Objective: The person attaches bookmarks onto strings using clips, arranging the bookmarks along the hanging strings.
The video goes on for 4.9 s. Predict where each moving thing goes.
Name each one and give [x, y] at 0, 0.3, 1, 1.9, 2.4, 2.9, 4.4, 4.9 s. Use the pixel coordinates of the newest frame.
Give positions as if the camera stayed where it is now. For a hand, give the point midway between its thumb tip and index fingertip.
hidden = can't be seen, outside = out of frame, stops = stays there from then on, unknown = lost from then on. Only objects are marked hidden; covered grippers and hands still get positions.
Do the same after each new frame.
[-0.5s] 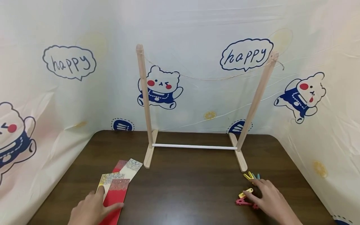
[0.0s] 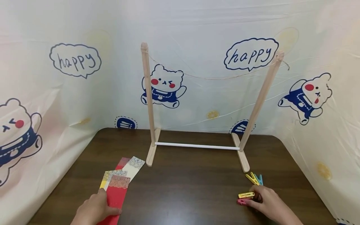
red bookmark: [115, 199] [117, 200] [123, 188] [124, 178] [125, 173] [126, 165] [138, 127] [141, 114]
yellow clip: [246, 195] [246, 195] [245, 195] [251, 180] [252, 170] [256, 161] [223, 108] [206, 92]
left hand: [106, 208] [110, 199] [116, 180] [116, 173] [117, 168] [118, 161] [130, 124] [132, 110]
right hand: [242, 200] [243, 201] [244, 200] [246, 179] [248, 170] [252, 161] [220, 110] [203, 92]

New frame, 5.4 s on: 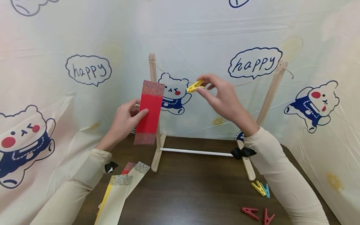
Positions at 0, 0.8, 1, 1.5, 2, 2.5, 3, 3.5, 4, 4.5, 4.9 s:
red bookmark: [150, 112] [156, 101] [156, 100] [156, 98] [156, 99] [156, 99] [155, 100] [153, 96] stops
yellow clip: [195, 86] [173, 63] [168, 60] [165, 64] [166, 66] stops
left hand: [142, 109] [149, 95] [149, 94] [149, 93] [149, 92] [149, 92] [148, 93] [141, 104] [133, 113] [131, 125] [129, 137]
right hand: [192, 85] [170, 57] [167, 54] [164, 58] [164, 60] [163, 60] [163, 61] [178, 65] [195, 85] [202, 107] [206, 125]

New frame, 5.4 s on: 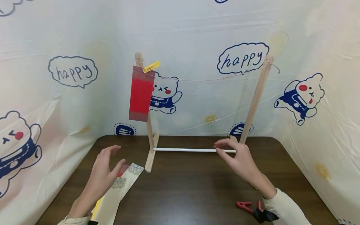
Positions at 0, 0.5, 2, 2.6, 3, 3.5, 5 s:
cream bookmark: [111, 202] [111, 202] [112, 202] [112, 203] [114, 201] [104, 198] [117, 184]
red clip: [244, 206] [244, 206] [243, 205] [244, 204] [244, 203] [243, 201] [247, 186]
left hand: [116, 154] [115, 170] [103, 202] [101, 204] [103, 195] [95, 188] [105, 176]
right hand: [211, 148] [229, 166] [237, 202] [238, 202] [239, 200] [239, 200] [243, 185]

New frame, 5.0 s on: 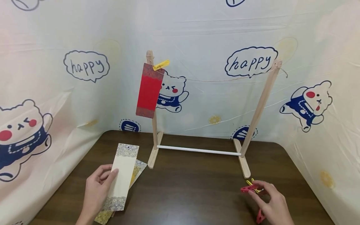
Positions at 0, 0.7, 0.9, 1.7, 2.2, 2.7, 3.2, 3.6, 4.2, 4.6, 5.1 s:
cream bookmark: [121, 176] [132, 167] [135, 164] [146, 150] [150, 143] [153, 138] [155, 133] [160, 125] [165, 113] [168, 110] [169, 106]
red clip: [249, 188] [250, 177] [249, 172] [245, 158] [240, 150] [237, 143] [232, 138] [227, 125] [212, 98] [196, 77] [182, 70]
left hand: [110, 168] [122, 161] [125, 159] [136, 145] [140, 139] [143, 134] [145, 127] [150, 120] [155, 108] [159, 103] [160, 100]
right hand: [245, 187] [247, 179] [246, 174] [243, 161] [238, 152] [235, 145] [231, 139] [224, 128] [207, 98] [194, 72] [180, 63]

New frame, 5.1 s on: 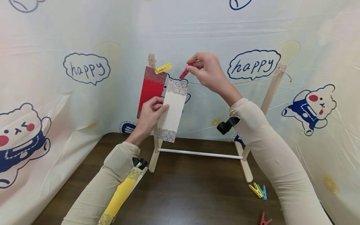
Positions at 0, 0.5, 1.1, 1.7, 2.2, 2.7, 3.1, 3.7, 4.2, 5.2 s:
cream bookmark: [172, 110] [171, 117] [173, 117] [181, 114] stops
yellow bookmark: [121, 195] [121, 195] [121, 195] [121, 195] [121, 195] [121, 195] [121, 195] [121, 195] [121, 195] [131, 196]
red clip: [185, 73] [182, 80] [181, 87] stops
left hand: [162, 103] [161, 109] [162, 110] [158, 114] [157, 121] [155, 127] [154, 135] [148, 157] [138, 172] [120, 179]
right hand: [182, 66] [177, 73] [175, 81] [190, 80] [201, 96] [207, 112] [214, 130] [220, 160] [233, 178] [264, 192]

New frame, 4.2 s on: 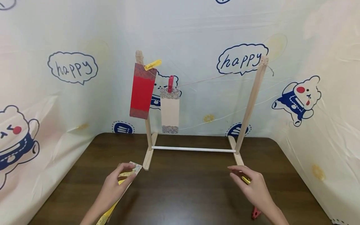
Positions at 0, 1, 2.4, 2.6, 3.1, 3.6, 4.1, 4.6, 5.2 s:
yellow bookmark: [113, 206] [117, 194] [117, 195] [117, 195] [114, 191] [116, 186] [120, 185] [122, 185] [130, 182]
red clip: [255, 213] [255, 213] [255, 213] [258, 212] [258, 212] [257, 212] [259, 215] [250, 205] [254, 186]
left hand: [130, 171] [113, 179] [107, 194] [106, 193] [102, 184] [103, 180] [106, 179] [109, 179] [117, 176]
right hand: [225, 172] [255, 185] [254, 193] [254, 194] [253, 196] [250, 204] [255, 208] [249, 206] [254, 186]

